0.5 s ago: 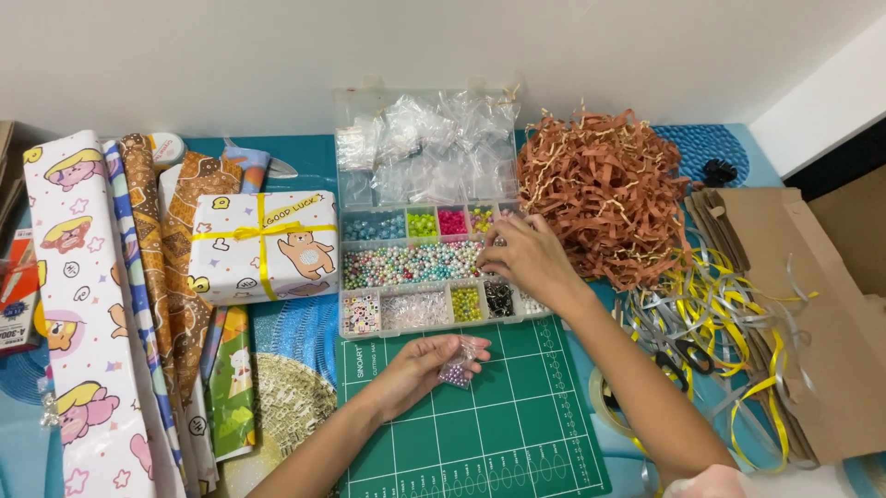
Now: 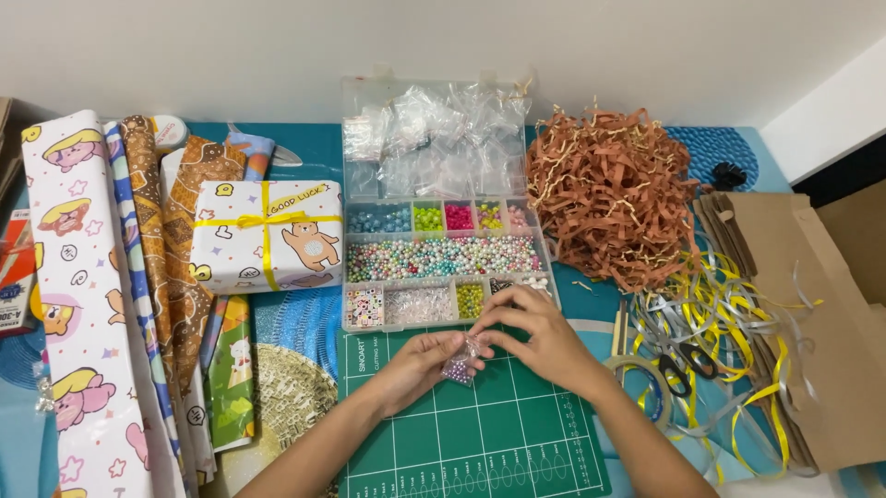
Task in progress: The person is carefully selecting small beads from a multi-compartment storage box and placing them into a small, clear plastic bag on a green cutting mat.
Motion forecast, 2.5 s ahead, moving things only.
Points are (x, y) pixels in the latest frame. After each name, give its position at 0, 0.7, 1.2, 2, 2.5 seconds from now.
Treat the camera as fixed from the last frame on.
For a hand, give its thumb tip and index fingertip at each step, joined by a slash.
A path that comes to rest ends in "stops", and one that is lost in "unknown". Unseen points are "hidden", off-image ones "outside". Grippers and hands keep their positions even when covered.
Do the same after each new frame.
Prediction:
right hand: (482, 338)/(474, 333) (485, 344)/(477, 336) (493, 256)/(493, 248) (495, 254)/(509, 231) (481, 291)/(481, 287)

